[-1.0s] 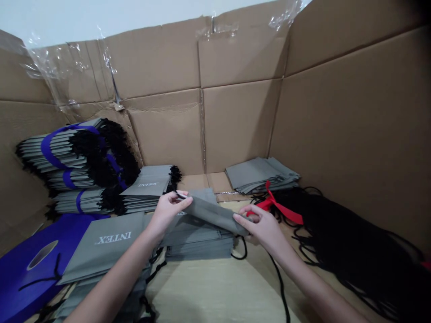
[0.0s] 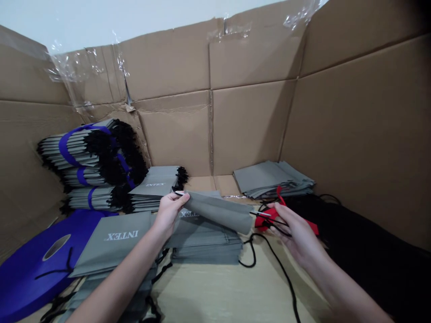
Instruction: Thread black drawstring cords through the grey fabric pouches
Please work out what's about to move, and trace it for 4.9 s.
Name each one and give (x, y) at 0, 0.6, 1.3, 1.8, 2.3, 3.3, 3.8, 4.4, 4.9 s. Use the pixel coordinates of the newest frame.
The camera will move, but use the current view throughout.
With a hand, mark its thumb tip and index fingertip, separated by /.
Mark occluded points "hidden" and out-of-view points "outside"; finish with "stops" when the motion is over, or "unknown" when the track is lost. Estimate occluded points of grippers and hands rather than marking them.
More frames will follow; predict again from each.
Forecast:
grey INTEX fabric pouch: (219, 213) (218, 220) (251, 202) (257, 198) (236, 228) (219, 239) (219, 237) (212, 238) (206, 235)
black drawstring cord: (273, 254) (289, 288) (290, 278) (292, 277) (182, 270) (171, 292) (167, 289) (177, 298) (176, 300)
long thin metal threading needle: (266, 216) (246, 220) (234, 169) (239, 164) (199, 203) (180, 237) (178, 241) (250, 255) (265, 232)
left hand: (192, 195)/(189, 197) (193, 196)/(189, 210) (251, 252)/(248, 257) (265, 249)/(266, 248) (178, 219)/(172, 225) (171, 235)/(170, 236) (160, 222)/(166, 226) (197, 257)/(187, 265) (187, 250)/(175, 261)
right hand: (274, 203)/(268, 207) (243, 222)/(248, 237) (281, 211)/(282, 219) (287, 213)/(283, 220) (264, 234)/(264, 242) (250, 253)/(253, 264) (250, 258)/(248, 263) (249, 256)/(243, 258) (279, 225)/(280, 237)

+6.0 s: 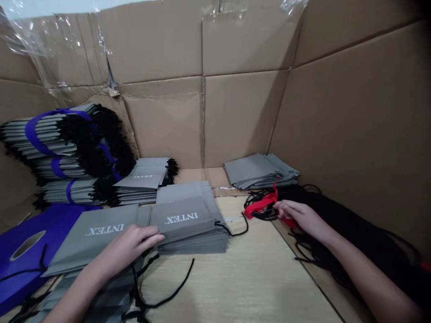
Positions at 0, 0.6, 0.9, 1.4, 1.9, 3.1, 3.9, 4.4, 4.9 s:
grey INTEX fabric pouch: (185, 221) (181, 221) (182, 222) (178, 225) (178, 223) (187, 225) (188, 229) stops
black drawstring cord: (162, 296) (161, 297) (161, 296) (163, 303) (138, 269) (220, 263) (217, 266) stops
long thin metal threading needle: (256, 213) (228, 218) (228, 222) (237, 236) (246, 237) (265, 238) (267, 245) (277, 251) (286, 255)
left hand: (162, 235)/(150, 248) (166, 237)/(150, 249) (165, 238)/(151, 250) (168, 245)/(176, 230) (194, 253)/(201, 241) (203, 242)/(198, 242) (199, 239)/(194, 251) (200, 242)/(197, 253) (200, 241)/(198, 250)
right hand: (279, 203)/(278, 214) (222, 221)/(215, 214) (214, 229)/(218, 229) (220, 222)/(219, 229) (229, 241)/(219, 227) (239, 241)/(222, 233) (242, 246)/(218, 242) (245, 250)/(216, 243) (248, 252)/(217, 242)

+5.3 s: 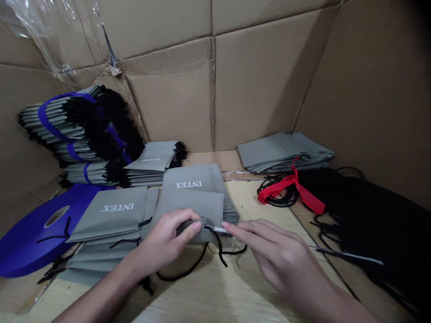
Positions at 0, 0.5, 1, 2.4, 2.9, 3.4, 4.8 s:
grey INTEX fabric pouch: (192, 209) (192, 209) (193, 210) (188, 222) (181, 220) (166, 220) (182, 215)
black drawstring cord: (219, 249) (218, 248) (221, 248) (232, 263) (221, 248) (198, 259) (221, 250)
long thin metal threading needle: (306, 246) (306, 247) (313, 249) (308, 270) (294, 262) (241, 257) (279, 272)
left hand: (202, 223)/(201, 230) (202, 224)/(201, 230) (204, 225)/(202, 233) (217, 250)/(211, 252) (217, 254)/(211, 242) (189, 257)/(202, 225) (203, 238)/(202, 233)
right hand: (258, 239)/(223, 225) (259, 240)/(223, 225) (257, 238)/(223, 227) (251, 253)/(232, 262) (241, 251)/(220, 248) (222, 252)/(221, 260) (223, 243)/(225, 251)

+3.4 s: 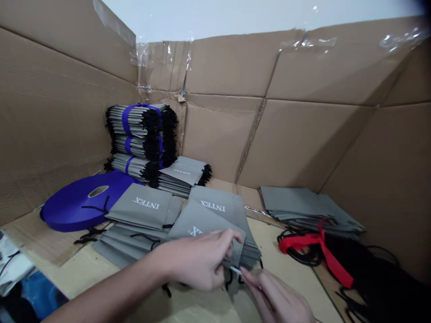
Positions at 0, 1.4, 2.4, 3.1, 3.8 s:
grey INTEX fabric pouch: (203, 230) (220, 230) (228, 229) (242, 241) (207, 211)
black drawstring cord: (230, 276) (251, 276) (250, 269) (249, 286) (240, 256)
long thin metal threading needle: (269, 291) (309, 319) (302, 307) outside (286, 261)
left hand: (221, 271)/(238, 246) (237, 258)/(235, 253) (235, 255)/(242, 262) (239, 260)/(235, 265) (228, 224)/(221, 232)
right hand: (250, 280)/(247, 288) (253, 272)/(251, 280) (262, 279)/(257, 285) (272, 280)/(267, 298) (310, 266)/(294, 265)

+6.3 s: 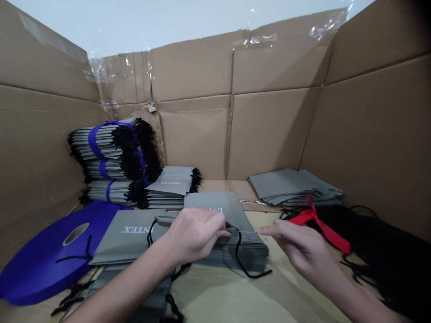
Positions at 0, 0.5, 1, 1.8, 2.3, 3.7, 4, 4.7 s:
grey INTEX fabric pouch: (199, 230) (206, 233) (212, 213) (217, 225) (214, 224) (226, 231) (228, 231) (229, 236)
black drawstring cord: (241, 261) (247, 264) (253, 253) (262, 262) (262, 260) (275, 263) stops
long thin metal threading needle: (268, 233) (261, 229) (264, 227) (269, 224) (267, 225) (271, 232) (269, 228) (259, 232)
left hand: (226, 227)/(218, 233) (227, 231)/(222, 219) (194, 206)/(198, 208) (202, 211)/(205, 214) (200, 211)/(204, 211) (205, 214)/(209, 210) (209, 217)/(211, 212) (210, 220)/(214, 214)

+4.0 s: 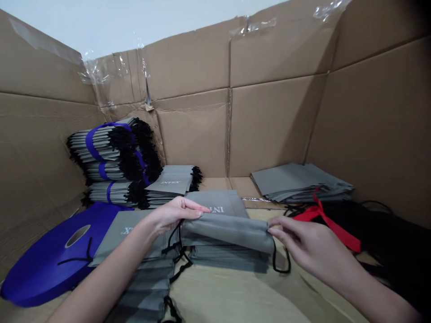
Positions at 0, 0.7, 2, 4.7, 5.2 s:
grey INTEX fabric pouch: (227, 231) (228, 237) (237, 231) (235, 258) (241, 267)
black drawstring cord: (277, 266) (279, 268) (183, 228) (180, 227) (173, 235)
long thin metal threading needle: (271, 228) (260, 232) (236, 217) (231, 216) (233, 216)
left hand: (206, 218)/(210, 213) (208, 220)/(212, 215) (199, 198)/(199, 199) (194, 200)/(188, 202) (185, 209)/(176, 214)
right hand: (272, 227)/(267, 229) (258, 230)/(265, 241) (264, 228)/(281, 242) (266, 224)/(283, 243) unknown

